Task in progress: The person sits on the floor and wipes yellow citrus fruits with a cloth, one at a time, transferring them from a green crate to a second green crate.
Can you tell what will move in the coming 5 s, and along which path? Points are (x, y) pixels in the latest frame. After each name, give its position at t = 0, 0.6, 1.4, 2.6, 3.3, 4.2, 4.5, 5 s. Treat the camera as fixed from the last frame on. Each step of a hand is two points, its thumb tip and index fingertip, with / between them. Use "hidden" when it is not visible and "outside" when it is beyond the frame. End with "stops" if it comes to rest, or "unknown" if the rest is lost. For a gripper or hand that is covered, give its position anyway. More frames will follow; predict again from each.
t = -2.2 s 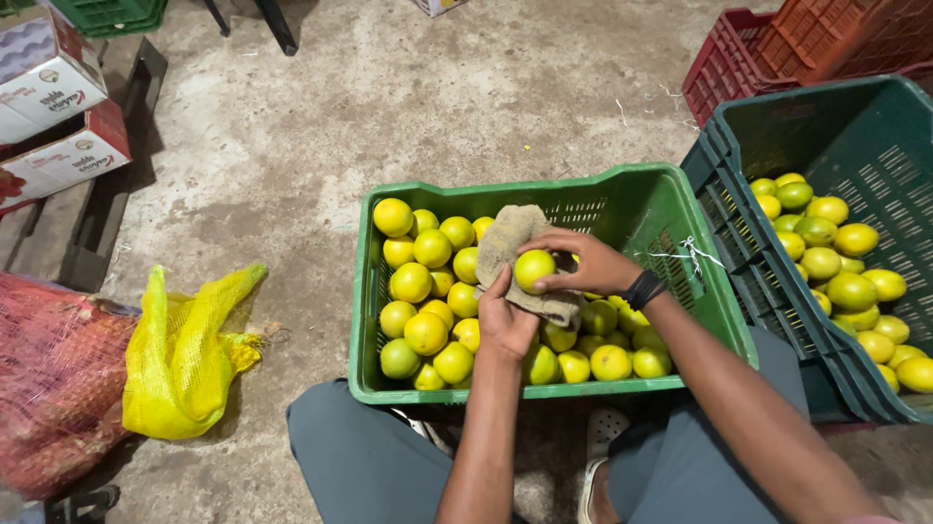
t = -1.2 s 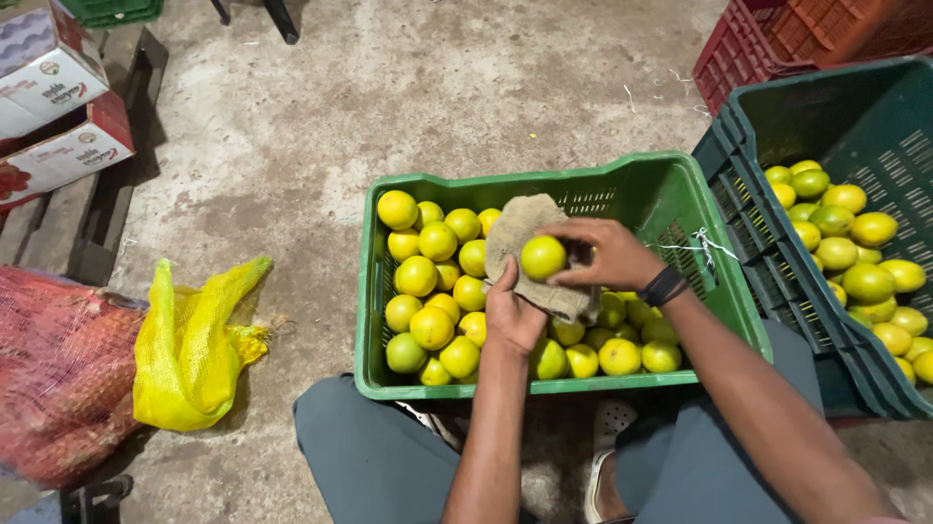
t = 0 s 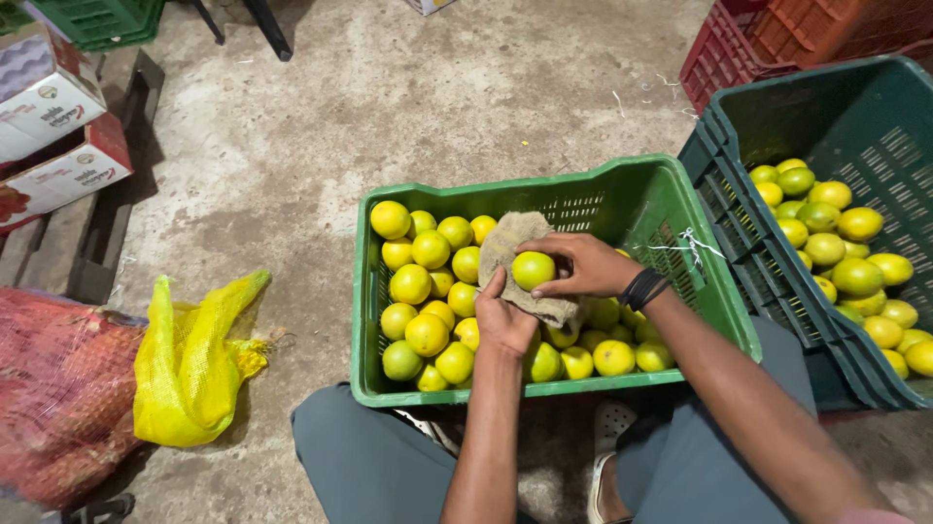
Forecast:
yellow-green citrus fruit: (534, 271) (540, 252) (534, 265) (540, 268) (539, 242) (538, 239) (534, 270) (535, 262)
right hand: (540, 296)/(522, 251) (537, 272)/(531, 232) (542, 289)/(531, 245) (550, 292)/(529, 246) (544, 268)/(533, 220) (533, 267)/(546, 214) (542, 293)/(522, 252) (539, 288)/(525, 242)

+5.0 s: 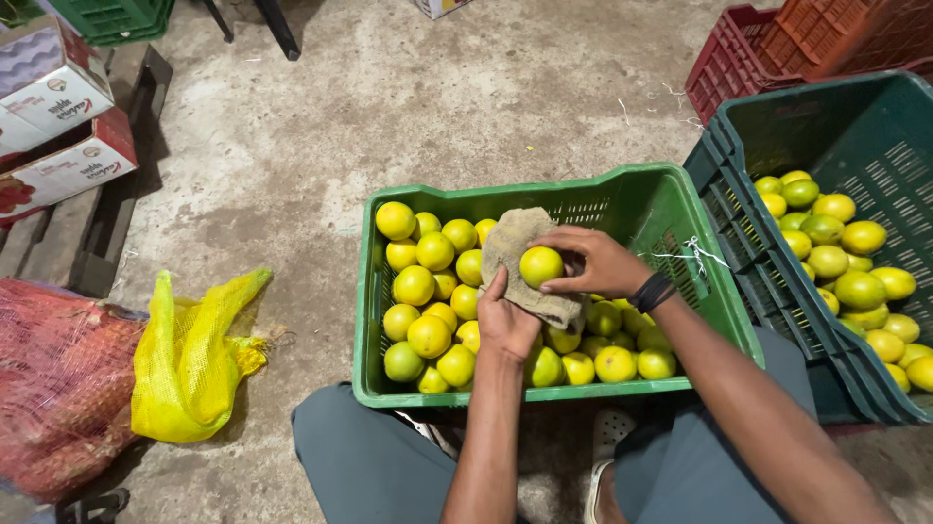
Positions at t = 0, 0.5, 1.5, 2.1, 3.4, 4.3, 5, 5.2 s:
yellow-green citrus fruit: (541, 266) (543, 261) (556, 235) (549, 247) (816, 194) (870, 260) stops
yellow citrus fruit: (563, 338) (563, 338) (563, 338) (563, 338) (563, 338) (566, 321) (536, 261) (533, 252)
left hand: (501, 267)/(524, 246) (500, 267)/(523, 246) (505, 265)/(529, 246) (502, 267)/(526, 246) (483, 267)/(506, 246) (466, 270)/(487, 246) (496, 262)/(530, 247) (490, 262)/(525, 243)
right hand: (545, 293)/(531, 247) (543, 288)/(532, 239) (542, 264)/(566, 211) (543, 274)/(545, 225) (748, 154)/(713, 153) (579, 332)/(578, 301) (551, 278)/(540, 236) (551, 257)/(544, 226)

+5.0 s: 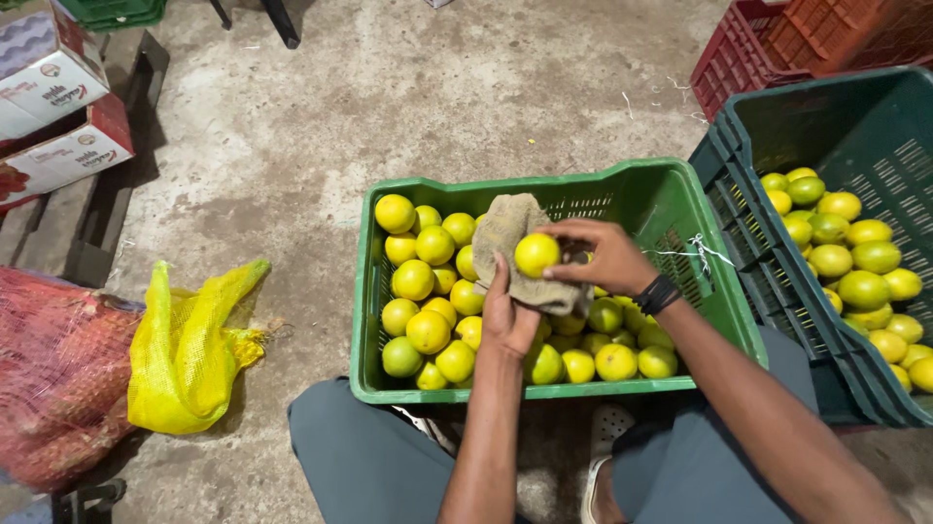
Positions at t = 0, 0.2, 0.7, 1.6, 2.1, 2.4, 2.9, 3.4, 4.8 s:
beige cloth: (520, 256) (526, 258) (521, 257) (524, 257) (526, 260) (526, 260) (530, 260) (528, 261) (540, 268)
right hand: (552, 272)/(541, 229) (552, 251)/(545, 219) (538, 272)/(534, 242) (545, 253)/(545, 210) (543, 265)/(540, 222) (545, 265)/(545, 238) (546, 272)/(543, 232) (546, 262)/(545, 218) (555, 276)/(551, 226)

